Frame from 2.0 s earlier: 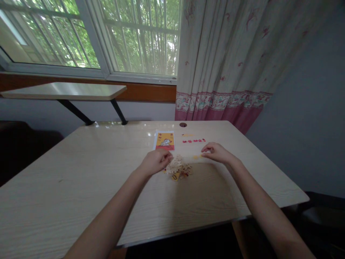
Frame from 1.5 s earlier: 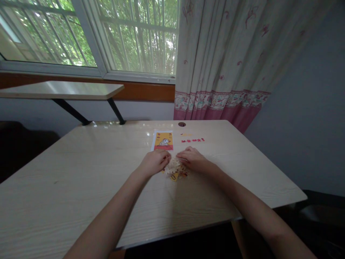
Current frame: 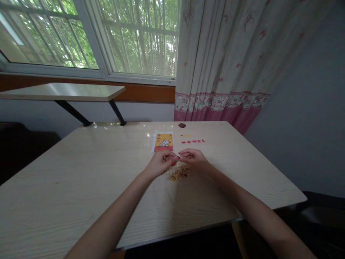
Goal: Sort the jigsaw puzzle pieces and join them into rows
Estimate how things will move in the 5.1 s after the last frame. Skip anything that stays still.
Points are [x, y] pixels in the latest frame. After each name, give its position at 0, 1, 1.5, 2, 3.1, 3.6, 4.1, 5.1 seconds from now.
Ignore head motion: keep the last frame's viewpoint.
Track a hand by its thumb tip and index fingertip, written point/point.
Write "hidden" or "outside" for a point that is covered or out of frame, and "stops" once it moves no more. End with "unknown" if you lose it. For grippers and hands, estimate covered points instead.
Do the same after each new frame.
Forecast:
dark red patterned puzzle piece: [178, 157] [180, 156] [190, 147] [192, 146] [198, 170] [198, 170] [198, 170] hidden
left hand: [177, 158]/[177, 161] [177, 157]/[175, 160] [172, 153]/[172, 155] [163, 152]/[164, 152] [162, 156]/[162, 159] [174, 163]/[172, 161] [173, 164]/[172, 163] [176, 162]/[176, 160]
right hand: [180, 159]/[179, 155] [182, 159]/[181, 154] [192, 150]/[191, 146] [195, 148]/[194, 144] [201, 171]/[200, 168] [202, 170]/[200, 168] [202, 167]/[201, 167] [180, 164]/[177, 156]

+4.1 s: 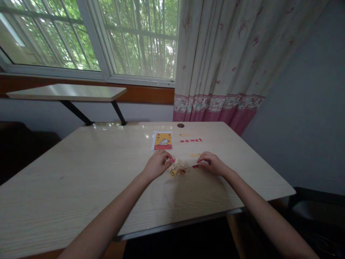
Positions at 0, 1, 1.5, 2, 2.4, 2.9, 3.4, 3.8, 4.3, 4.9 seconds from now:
red knobbed puzzle piece: [172, 160] [174, 158] [175, 161] [193, 146] [194, 147] [203, 162] [202, 166] stops
pile of loose puzzle pieces: [176, 168] [176, 168] [176, 168] [176, 168] [176, 168] [176, 168] [176, 168] [176, 168] [169, 168] [159, 169]
left hand: [172, 161]/[171, 161] [174, 159]/[175, 158] [174, 160]/[169, 152] [159, 147]/[158, 148] [158, 149]/[157, 150] [159, 150]/[158, 151] [158, 149]/[157, 151] [156, 152]/[156, 153] [149, 153]/[149, 153] [152, 155]/[153, 156]
right hand: [199, 164]/[198, 164] [178, 161]/[175, 154] [178, 164]/[176, 159] [196, 150]/[194, 145] [197, 150]/[196, 145] [205, 164]/[203, 161] [205, 167]/[203, 165] [200, 167]/[196, 162] [167, 174]/[168, 159] [161, 169]/[159, 161]

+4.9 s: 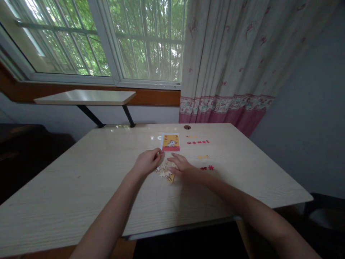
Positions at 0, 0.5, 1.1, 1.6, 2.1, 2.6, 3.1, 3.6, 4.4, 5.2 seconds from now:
red edge puzzle piece: hidden [184, 172] [185, 166] [183, 166] [181, 160] [183, 159] [193, 148] [194, 151] [172, 161] [175, 159]
left hand: [161, 156]/[162, 157] [168, 160]/[169, 160] [171, 160]/[172, 161] [180, 165]/[180, 166] [178, 160]/[178, 163] [178, 159]/[178, 162] [167, 156]/[166, 158] [167, 157]/[167, 160] [170, 164]/[171, 163] [172, 161]/[173, 158]
right hand: [169, 170]/[168, 162] [185, 174]/[183, 172] [188, 166]/[185, 168] [182, 164]/[185, 162] [183, 164]/[183, 159] [185, 161]/[183, 158] [196, 151]/[194, 147] [194, 154]/[191, 152] [177, 164]/[173, 161] [176, 162]/[176, 157]

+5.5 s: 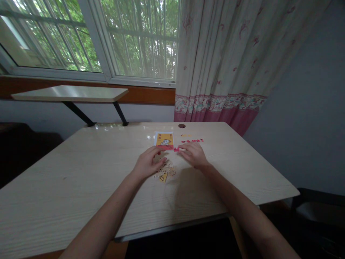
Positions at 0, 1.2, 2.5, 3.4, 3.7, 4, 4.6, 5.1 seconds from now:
red edge puzzle piece: [176, 150] [206, 139] stops
left hand: [165, 159]/[166, 151] [161, 157]/[162, 159] [161, 157]/[162, 159] [165, 167]/[167, 164] [165, 164]/[166, 165] [164, 158]/[164, 160] [168, 161]/[169, 162] [170, 164]/[169, 166]
right hand: [179, 153]/[179, 148] [207, 140]/[207, 139] [211, 141]/[206, 140] [174, 168]/[172, 164] [173, 167]/[172, 165] [173, 167]/[172, 163] [174, 159]/[173, 161] [173, 161]/[173, 160]

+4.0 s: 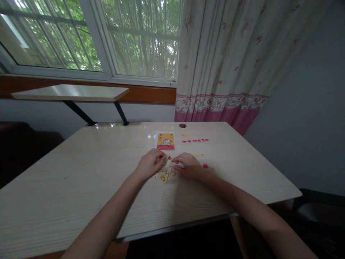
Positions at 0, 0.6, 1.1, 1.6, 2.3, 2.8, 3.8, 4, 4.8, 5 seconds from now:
yellow puzzle piece with red spot: [169, 159] [172, 159] [173, 161] [172, 156] [182, 147] [193, 142] [194, 135] stops
left hand: [165, 158]/[165, 160] [169, 161]/[170, 162] [171, 164]/[170, 166] [170, 159]/[169, 161] [165, 160]/[166, 161] [161, 160]/[162, 162] stops
right hand: [174, 167]/[173, 163] [175, 159]/[174, 160] [174, 161]/[174, 160] [174, 161]/[174, 155] [183, 154]/[182, 149] [195, 145]/[194, 140] [196, 137]/[196, 136] [196, 137]/[196, 136] [174, 177]/[169, 169] [175, 173]/[172, 171]

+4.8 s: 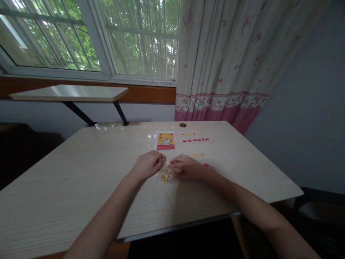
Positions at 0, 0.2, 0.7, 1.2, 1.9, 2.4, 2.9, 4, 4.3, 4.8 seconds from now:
red edge puzzle piece: hidden [175, 170] [174, 163] [174, 162] [174, 161] [175, 161] [173, 159] [176, 159] [190, 146] [188, 149]
left hand: [163, 160]/[163, 162] [164, 161]/[164, 162] [169, 163]/[169, 163] [168, 161]/[167, 165] [170, 162]/[170, 165] [170, 161]/[170, 165] [169, 161]/[167, 163] [171, 159]/[171, 163] [167, 159]/[168, 161] [167, 159]/[166, 161]
right hand: [174, 177]/[169, 169] [175, 173]/[172, 171] [176, 166]/[174, 165] [178, 160]/[174, 158] [177, 161]/[175, 158] [179, 162]/[178, 161] [177, 159]/[174, 155] [178, 161]/[177, 155] [191, 149]/[190, 144] [189, 153]/[188, 147]

